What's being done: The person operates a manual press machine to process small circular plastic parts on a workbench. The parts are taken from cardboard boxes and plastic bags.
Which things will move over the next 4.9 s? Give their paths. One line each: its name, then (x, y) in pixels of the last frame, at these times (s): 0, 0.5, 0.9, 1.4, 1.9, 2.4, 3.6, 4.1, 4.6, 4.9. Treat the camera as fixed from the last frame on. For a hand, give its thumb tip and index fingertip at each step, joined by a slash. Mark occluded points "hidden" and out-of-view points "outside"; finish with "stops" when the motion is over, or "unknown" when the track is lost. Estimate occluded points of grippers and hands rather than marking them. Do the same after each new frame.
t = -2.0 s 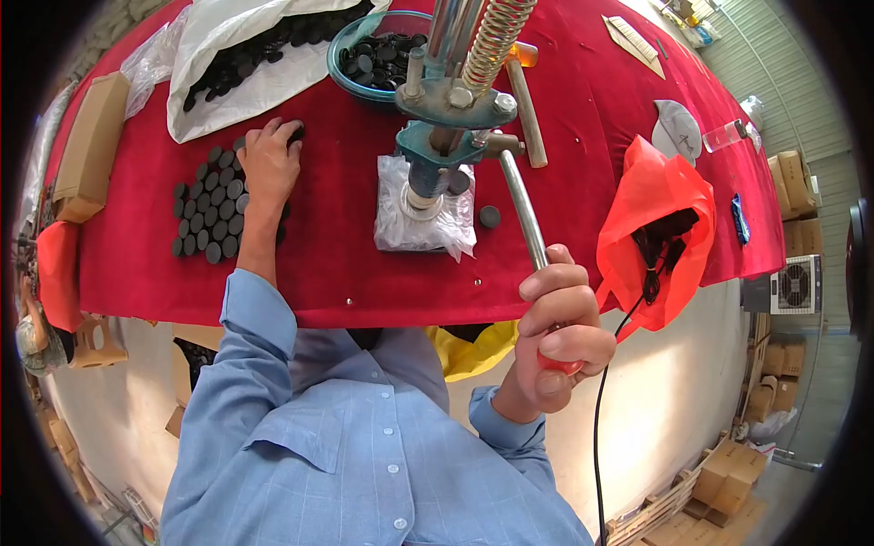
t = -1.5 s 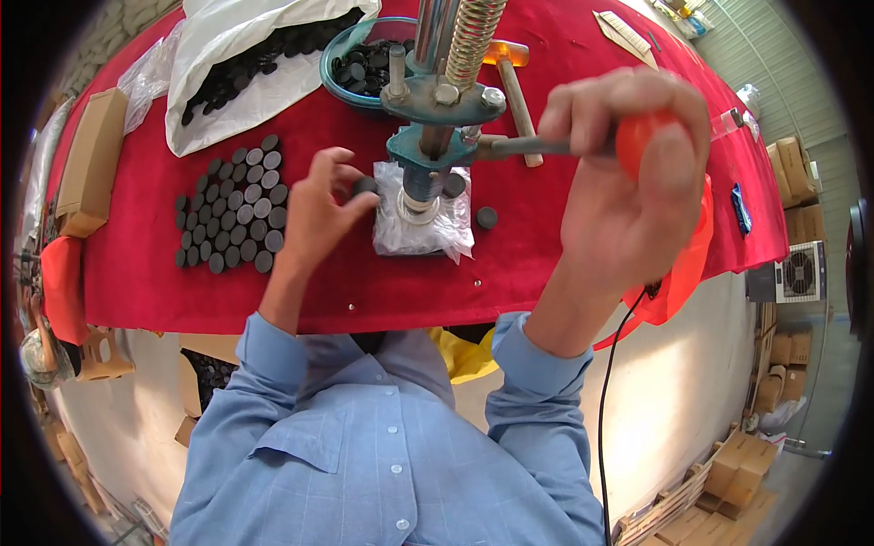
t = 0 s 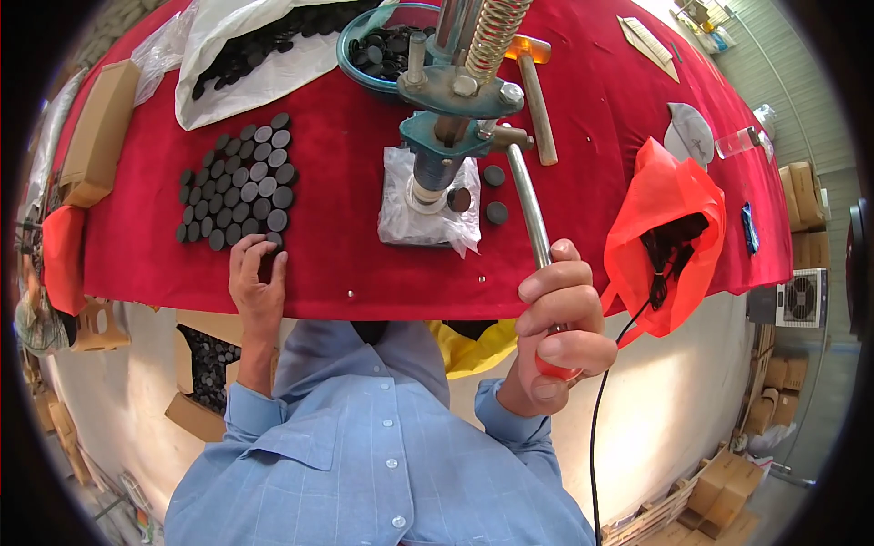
metal press lever with red knob: (539, 248) (599, 169) (602, 89) (604, 122) (536, 241) (550, 240) (566, 170) (540, 248) (590, 173) (602, 140)
black plastic disc: (272, 242) (335, 227) (422, 182) (419, 188) hidden hidden hidden hidden hidden hidden
black plastic disc: (277, 220) (277, 220) (277, 220) (277, 220) (279, 219) (308, 226) (414, 199) hidden hidden hidden
black plastic disc: (283, 198) (283, 198) (283, 198) (283, 198) (283, 198) (283, 198) (283, 198) (298, 204) (402, 199) (419, 196)
left hand: (281, 256)/(272, 242) (334, 244)/(320, 224) (417, 204)/(395, 165) (436, 207)/(419, 166) (289, 240)/(282, 217) (315, 236)/(298, 215) (428, 212)/(410, 169) (303, 213)/(296, 192) (407, 214)/(391, 180) (434, 205)/(420, 171)
right hand: (546, 394)/(547, 342) (703, 237)/(651, 123) (755, 117)/(692, 42) (739, 130)/(652, 36) (545, 393)/(555, 352) (570, 397)/(574, 320) (698, 295)/(653, 183) (547, 397)/(549, 344) (705, 259)/(652, 140) (731, 171)/(654, 67)

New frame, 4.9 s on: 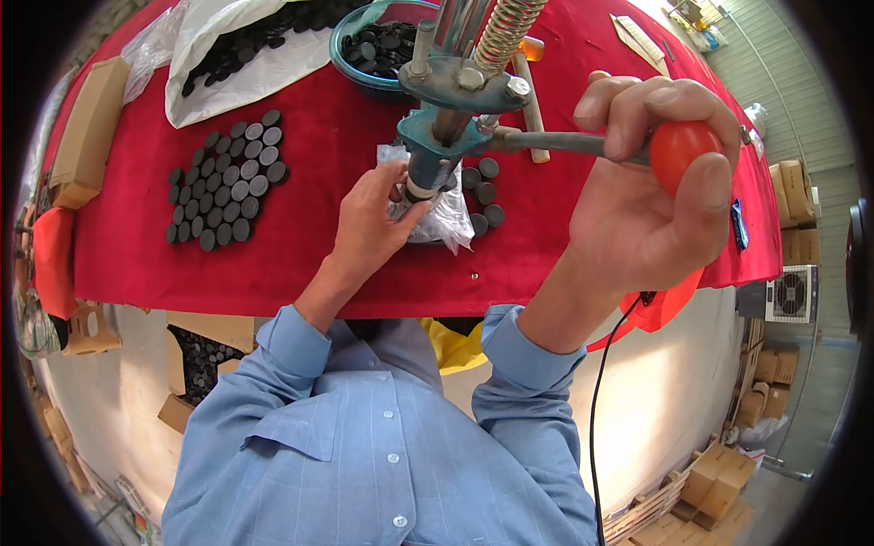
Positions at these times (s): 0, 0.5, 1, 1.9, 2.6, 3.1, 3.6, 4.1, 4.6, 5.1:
metal press lever with red knob: (601, 145) (562, 209) (535, 248) (592, 162) (557, 217) (563, 204) (535, 245) (583, 87) (619, 74) (619, 74)
black plastic disc: (277, 172) (277, 172) (292, 173) (409, 193) (405, 197) (407, 195) (407, 195) (402, 196) (346, 213) (327, 221)
left hand: (425, 203)/(411, 169) (396, 206)/(380, 173) (301, 188)/(290, 166) (428, 200)/(407, 159) (416, 208)/(397, 166) (417, 205)/(402, 164) (420, 208)/(408, 167) (410, 206)/(403, 164) (354, 233)/(355, 189) (328, 227)/(347, 197)
right hand: (727, 178)/(655, 73) (630, 377)/(617, 266) (549, 393)/(548, 334) (711, 218)/(655, 121) (615, 366)/(604, 275) (638, 359)/(621, 257) (552, 393)/(550, 340) (755, 80)/(693, 16) (487, 179)/(494, 161) (475, 188)/(483, 169)

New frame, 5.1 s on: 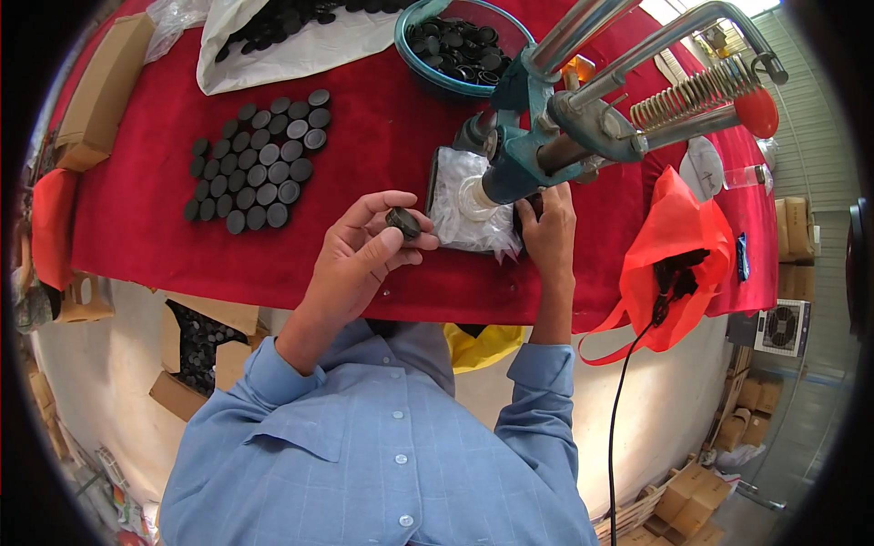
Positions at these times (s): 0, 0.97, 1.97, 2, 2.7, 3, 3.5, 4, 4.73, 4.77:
black plastic disc: (403, 224) (394, 239) (435, 306) (437, 309) (425, 326) (419, 323) (410, 320) (422, 316) (410, 296) (410, 296)
pair of black plastic discs: hidden (525, 216) (487, 323) (487, 326) (485, 336) (473, 329) (481, 306) (485, 321) (453, 301) (453, 301)
left hand: (394, 227)/(411, 198) (365, 230)/(411, 211) (473, 317)/(478, 291) (469, 319)/(474, 291) (475, 338)/(477, 308) (452, 330)/(475, 304) (455, 318)/(465, 270) (466, 325)/(466, 291) (433, 295)/(443, 271) (431, 293)/(442, 269)
right hand: (521, 200)/(531, 182) (527, 217)/(531, 203) (480, 325)/(528, 297) (474, 325)/(518, 300) (470, 337)/(511, 324) (455, 328)/(497, 308) (479, 305)/(496, 287) (469, 329)/(503, 304) (440, 316)/(478, 288) (441, 314)/(477, 288)

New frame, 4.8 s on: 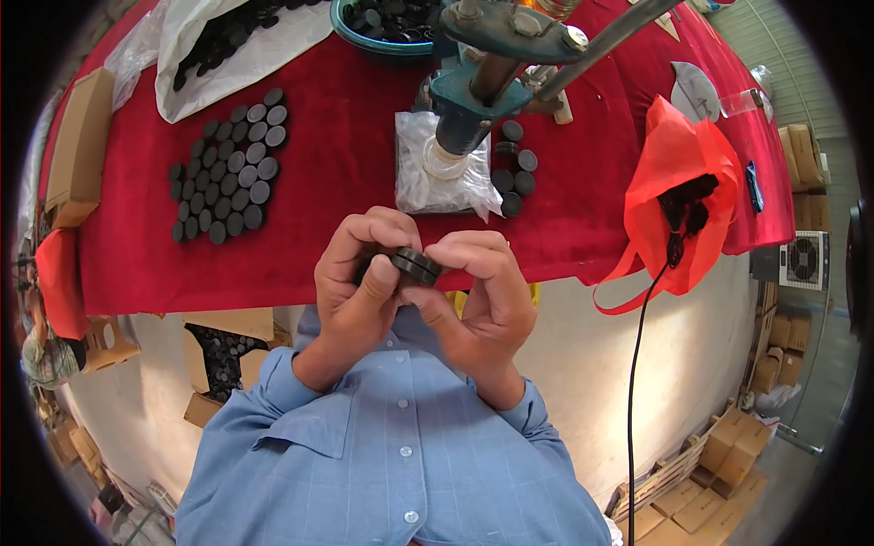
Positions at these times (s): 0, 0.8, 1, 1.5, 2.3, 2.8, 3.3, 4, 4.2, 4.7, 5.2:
pair of black plastic discs: (417, 266) (413, 238) (422, 240) (452, 273) (437, 243) (446, 238) (460, 271) (415, 253) (423, 264) (449, 276) (442, 305)
black plastic disc: (511, 203) (511, 203) (511, 203) (511, 203) (511, 203) (511, 203) (511, 203) (511, 203) (513, 212) (507, 262) (521, 290)
left hand: (388, 262)/(401, 235) (368, 211)/(416, 196) (368, 212)/(412, 201) (446, 281)/(447, 251) (414, 230)/(447, 212) (429, 245)/(452, 233) (455, 273)/(452, 249) (398, 211)/(429, 217) (415, 215)/(432, 237) (494, 284)/(494, 252) (497, 309)/(508, 274)
right hand: (408, 283)/(438, 248) (423, 268)/(429, 238) (442, 261)/(448, 237) (457, 276)/(469, 254) (437, 262)/(460, 221) (445, 258)/(463, 223) (461, 273)/(474, 248) (509, 217)/(519, 188) (497, 219)/(512, 191) (491, 279)/(543, 238) (497, 304)/(524, 277)

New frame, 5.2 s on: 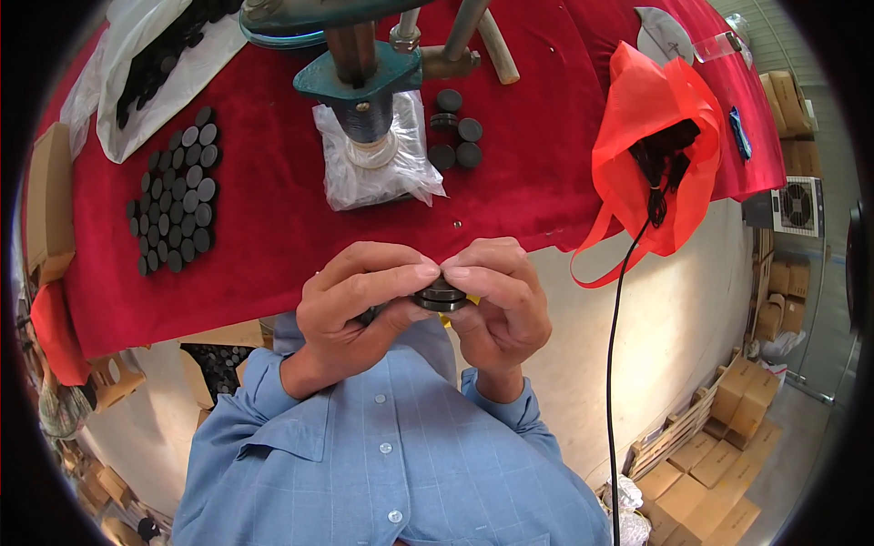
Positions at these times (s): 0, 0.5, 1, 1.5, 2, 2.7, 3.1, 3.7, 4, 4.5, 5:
pair of black plastic discs: (366, 314) (364, 299) (391, 293) (488, 311) hidden hidden hidden hidden hidden hidden hidden
black plastic disc: (440, 293) (424, 287) (420, 260) (492, 310) hidden hidden hidden hidden hidden hidden hidden
handful of black plastic discs: (455, 132) (455, 132) (455, 132) (455, 132) (455, 132) (490, 189) (500, 192) (474, 189) (436, 202) (463, 247) (452, 277)
left hand: (433, 308)/(434, 271) (420, 293)/(414, 265) (395, 247)/(421, 226) (480, 348)/(493, 302) (400, 275)/(411, 267) (439, 250)/(451, 223) (450, 186)/(459, 164) (472, 210)/(470, 178) (441, 214)/(446, 179) (446, 250)/(449, 205) (427, 283)/(438, 249)
right hand: (431, 304)/(452, 273) (419, 295)/(433, 263) (406, 282)/(434, 230) (505, 297)/(492, 278) (505, 194)/(512, 166) (483, 213)/(493, 172) (503, 211)/(520, 178) (490, 181)/(485, 143) (494, 173)/(501, 152) (507, 232)/(487, 209) (441, 277)/(457, 254)

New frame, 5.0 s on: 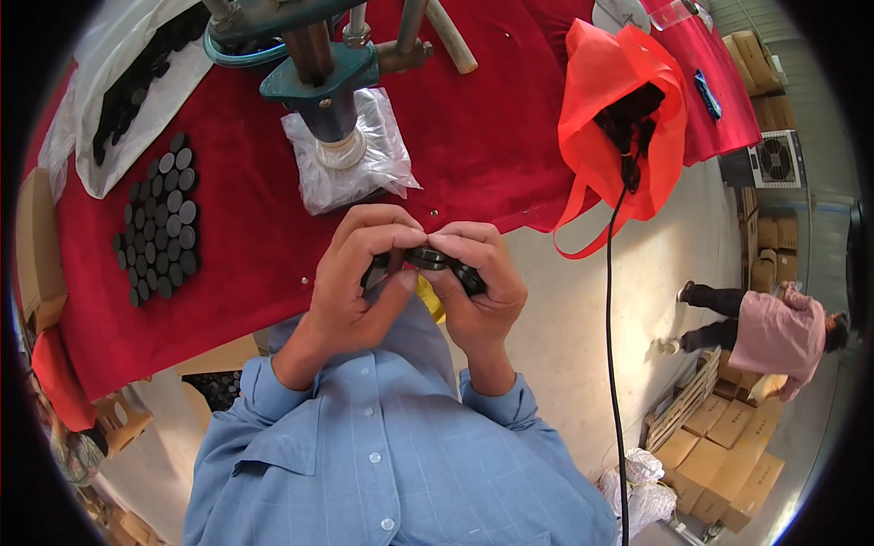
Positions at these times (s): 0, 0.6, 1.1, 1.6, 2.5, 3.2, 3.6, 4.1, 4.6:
handful of black plastic discs: (433, 262) (420, 285) (411, 266) (397, 256) (418, 263) (447, 252) (452, 256) (452, 262) (446, 267)
left hand: (409, 271)/(415, 235) (413, 285)/(402, 261) (354, 228)/(414, 203) (330, 222)/(391, 202) (421, 277)/(420, 238) (389, 245)/(394, 223) (447, 286)/(447, 248) (437, 269)/(434, 242) (415, 253)/(435, 238)
right hand: (422, 265)/(434, 238) (412, 286)/(424, 260) (410, 257)/(419, 233) (400, 275)/(406, 246) (425, 265)/(434, 244) (501, 228)/(458, 202) (503, 237)/(470, 204) (523, 245)/(503, 209) (491, 262)/(483, 237)

